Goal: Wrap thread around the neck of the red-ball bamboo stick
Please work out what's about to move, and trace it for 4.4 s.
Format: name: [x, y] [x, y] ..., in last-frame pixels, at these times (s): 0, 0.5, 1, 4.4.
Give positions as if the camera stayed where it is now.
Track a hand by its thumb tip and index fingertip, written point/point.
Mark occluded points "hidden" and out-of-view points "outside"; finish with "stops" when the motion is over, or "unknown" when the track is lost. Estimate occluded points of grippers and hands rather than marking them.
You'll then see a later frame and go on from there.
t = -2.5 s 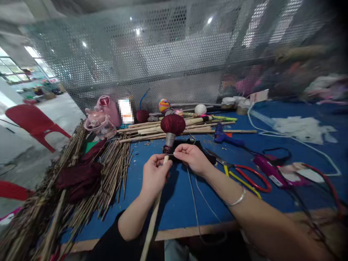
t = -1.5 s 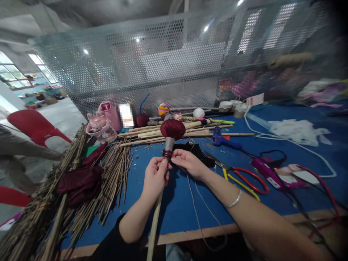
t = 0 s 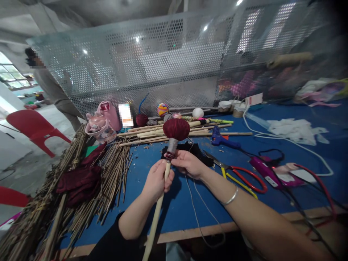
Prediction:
bamboo stick with dark red ball head: [168, 165] [161, 163] [156, 160] [145, 154]
thin grey thread: [193, 204] [195, 206] [196, 229] hidden
left hand: [168, 158]/[170, 166] [164, 155]/[163, 161] [159, 154]/[158, 158] [148, 149]/[145, 150]
right hand: [170, 160]/[168, 158] [169, 168]/[167, 165] [209, 234]/[200, 218] unknown

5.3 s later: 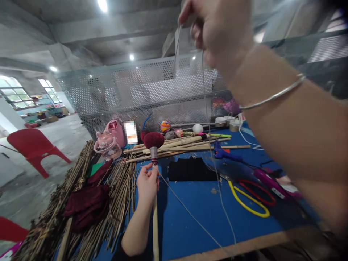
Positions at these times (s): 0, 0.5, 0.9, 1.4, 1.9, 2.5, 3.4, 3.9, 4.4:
bamboo stick with dark red ball head: [154, 171] [156, 172] [161, 174] [163, 174] [172, 175] [177, 179] [181, 179] [176, 176] [185, 178]
thin grey thread: [220, 188] [218, 206] [218, 216] [218, 216] [208, 231] [208, 217] [213, 225] [212, 220] [214, 225]
scissors with red and yellow handles: [242, 191] [242, 191] [242, 191] [232, 182] [217, 167] stops
left hand: [158, 165]/[154, 166] [159, 166]/[155, 166] [164, 168]/[160, 168] [167, 168]/[163, 169] [176, 174]/[172, 173] [181, 181]/[176, 174] [181, 175]/[185, 178] [181, 177]/[176, 176] [186, 178]/[186, 180]

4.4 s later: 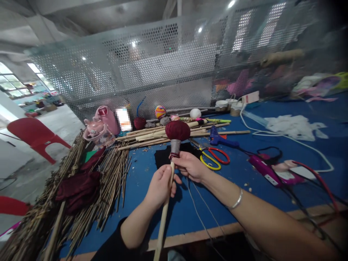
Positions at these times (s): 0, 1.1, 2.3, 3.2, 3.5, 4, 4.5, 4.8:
bamboo stick with dark red ball head: [173, 165] [166, 165] [165, 166] [164, 167] [164, 167] [163, 166] [165, 166] [170, 166]
thin grey thread: [197, 211] [199, 206] [199, 204] [201, 206] [201, 208] [199, 204] stops
left hand: [173, 166]/[175, 168] [168, 162]/[167, 166] [169, 164]/[166, 164] [169, 164]/[164, 164] [167, 164]/[164, 164] [167, 165]/[163, 163] [167, 164]/[164, 163] [171, 163]/[172, 167]
right hand: [172, 159]/[172, 159] [169, 160]/[169, 161] [171, 160]/[175, 163] [169, 164]/[172, 166] [169, 164]/[168, 165] [169, 164]/[168, 164] [169, 162]/[169, 160] [172, 162]/[172, 161]

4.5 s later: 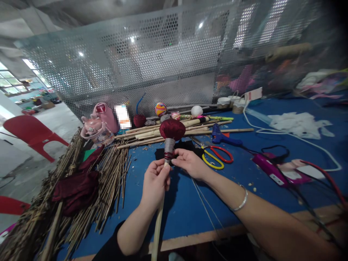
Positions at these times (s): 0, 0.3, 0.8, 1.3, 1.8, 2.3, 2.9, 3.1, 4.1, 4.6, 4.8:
bamboo stick with dark red ball head: [166, 165] [172, 166] [170, 164] [169, 166] [174, 165] [170, 166] [173, 166] [174, 163] [168, 166] [170, 165] [172, 167]
left hand: [169, 164]/[166, 163] [173, 163]/[174, 167] [171, 160]/[171, 165] [171, 162]/[170, 166] [176, 166]/[175, 165] [173, 165]/[170, 163] [172, 165]/[179, 168] [169, 167]/[177, 164] [174, 166]/[169, 162] [174, 165]/[172, 163] [176, 167]/[175, 166]
right hand: [171, 161]/[170, 159] [174, 161]/[173, 160] [174, 161]/[177, 163] [174, 161]/[176, 164] [173, 162]/[175, 160] [177, 160]/[179, 162] [174, 160]/[176, 160] [177, 156]/[178, 156] [174, 161]/[177, 164] [174, 162]/[173, 159] [172, 163]/[173, 162]

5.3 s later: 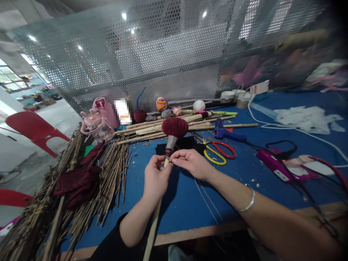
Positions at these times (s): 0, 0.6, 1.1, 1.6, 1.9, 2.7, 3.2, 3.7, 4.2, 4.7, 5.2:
bamboo stick with dark red ball head: [166, 162] [171, 161] [168, 162] [168, 165] [167, 164] [171, 166] [168, 164] [167, 163] [174, 164] [168, 162] [173, 163]
thin grey thread: [207, 205] [207, 203] [210, 204] [214, 207] [214, 206] [215, 209] [216, 209] [214, 206] [215, 209] [216, 207] [213, 205]
left hand: [172, 161]/[167, 159] [175, 160]/[171, 161] [174, 163]/[169, 160] [174, 165]/[171, 162] [173, 165]/[169, 161] [175, 165]/[171, 163] [174, 163]/[168, 159] [173, 163]/[167, 159] [175, 160]/[177, 165] [173, 159]/[168, 159] [172, 159]/[175, 164]
right hand: [172, 160]/[170, 161] [174, 157]/[172, 155] [172, 158]/[174, 159] [172, 164]/[170, 167] [174, 162]/[175, 166] [173, 163]/[172, 166] [175, 162]/[175, 164] [174, 159]/[176, 162] [176, 159]/[175, 159] [177, 158]/[178, 160] [176, 157]/[173, 155]

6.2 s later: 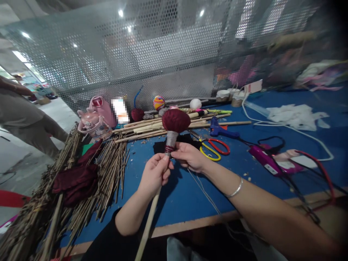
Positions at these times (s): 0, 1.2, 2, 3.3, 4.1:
bamboo stick with dark red ball head: [167, 157] [164, 156] [162, 157] [169, 150] [163, 157]
left hand: [169, 155]/[169, 160] [165, 153]/[164, 155] [166, 153]/[165, 155] [175, 151]/[171, 152] [166, 154]/[168, 160]
right hand: [171, 153]/[170, 152] [170, 152]/[172, 157] [169, 152]/[171, 155] [164, 147]/[169, 147] [169, 153]/[171, 156]

